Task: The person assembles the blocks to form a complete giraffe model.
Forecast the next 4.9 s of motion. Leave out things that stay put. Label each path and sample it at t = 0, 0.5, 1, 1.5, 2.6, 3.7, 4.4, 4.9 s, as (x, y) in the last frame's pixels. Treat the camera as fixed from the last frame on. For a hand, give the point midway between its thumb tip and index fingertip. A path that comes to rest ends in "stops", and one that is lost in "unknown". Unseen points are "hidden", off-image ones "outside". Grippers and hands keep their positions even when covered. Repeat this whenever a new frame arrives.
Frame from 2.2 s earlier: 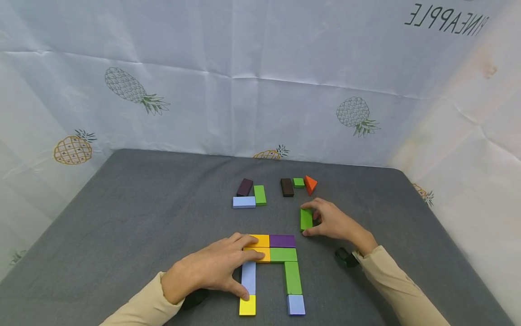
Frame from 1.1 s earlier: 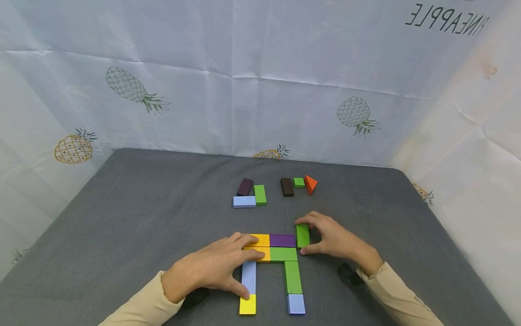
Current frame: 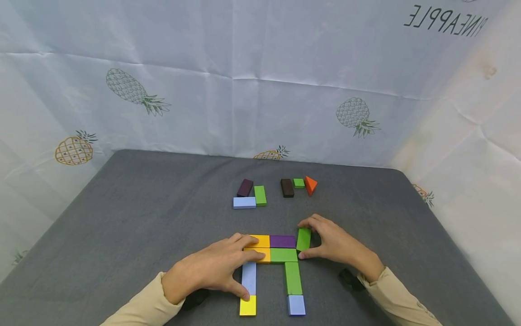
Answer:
dark brown rectangular block: (287, 187) (287, 187) (287, 187) (287, 187) (287, 188) (288, 192) (298, 194) (304, 203)
right hand: (300, 245) (299, 238) (295, 219) (291, 205) (283, 191) (284, 196) (295, 198) (302, 205)

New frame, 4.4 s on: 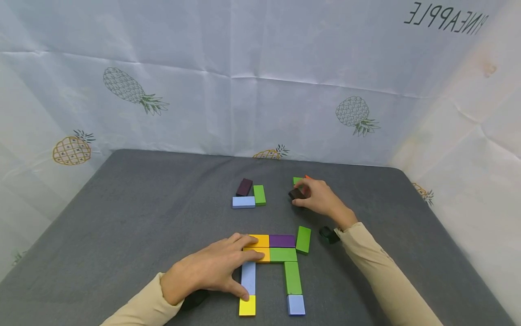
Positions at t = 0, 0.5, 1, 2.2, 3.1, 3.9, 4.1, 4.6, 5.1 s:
dark brown rectangular block: (297, 193) (303, 202) (306, 213) (307, 216) stops
right hand: (294, 197) (301, 204) (305, 207) (307, 213) (306, 212) (293, 203) (287, 201) (274, 203) (265, 203)

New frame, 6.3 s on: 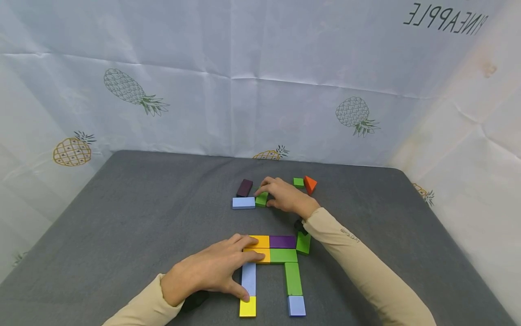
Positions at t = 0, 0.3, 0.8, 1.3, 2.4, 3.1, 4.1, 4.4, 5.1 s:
green rectangular block: (262, 197) (265, 200) (271, 201) (278, 196) (302, 195) (316, 197) (317, 200) (313, 198) (310, 200)
right hand: (261, 203) (262, 204) (267, 205) (275, 199) (296, 194) (312, 194) (316, 192) (314, 191) (309, 195)

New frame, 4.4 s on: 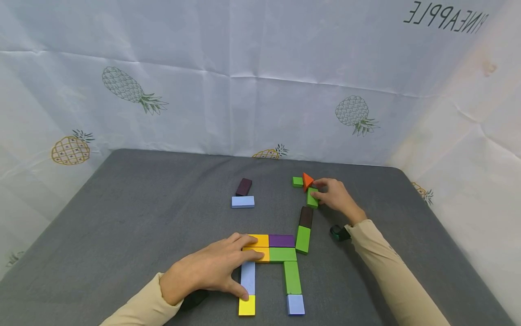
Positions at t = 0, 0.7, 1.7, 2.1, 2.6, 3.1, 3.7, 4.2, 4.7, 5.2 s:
dark purple rectangular block: (243, 187) (243, 187) (243, 187) (243, 187) (243, 187) (243, 187) (243, 187) (243, 187) (244, 189) (255, 190)
right hand: (314, 190) (308, 194) (308, 190) (298, 188) (282, 191) (268, 192) (251, 191) (245, 190) (245, 191) (252, 194)

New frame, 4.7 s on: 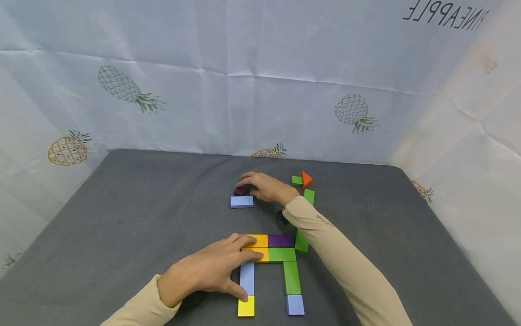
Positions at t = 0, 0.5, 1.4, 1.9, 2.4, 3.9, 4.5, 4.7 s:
dark purple rectangular block: (243, 189) (254, 189) (263, 187) (272, 183) (280, 181) (309, 178) (317, 176) (318, 175)
right hand: (244, 190) (251, 193) (259, 190) (267, 186) (276, 183) (305, 177) (316, 175) (317, 175)

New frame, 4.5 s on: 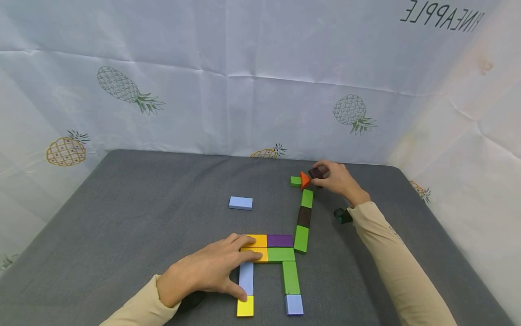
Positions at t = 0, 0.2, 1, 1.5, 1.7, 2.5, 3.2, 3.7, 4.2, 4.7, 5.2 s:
small green square block: (296, 181) (296, 181) (296, 181) (296, 181) (296, 181) (296, 181) (296, 181) (291, 179) (289, 179) (296, 171) (305, 169)
right hand: (314, 175) (316, 175) (314, 179) (311, 180) (310, 181) (306, 174) (290, 177) (286, 182) (285, 181) (292, 174) (302, 171)

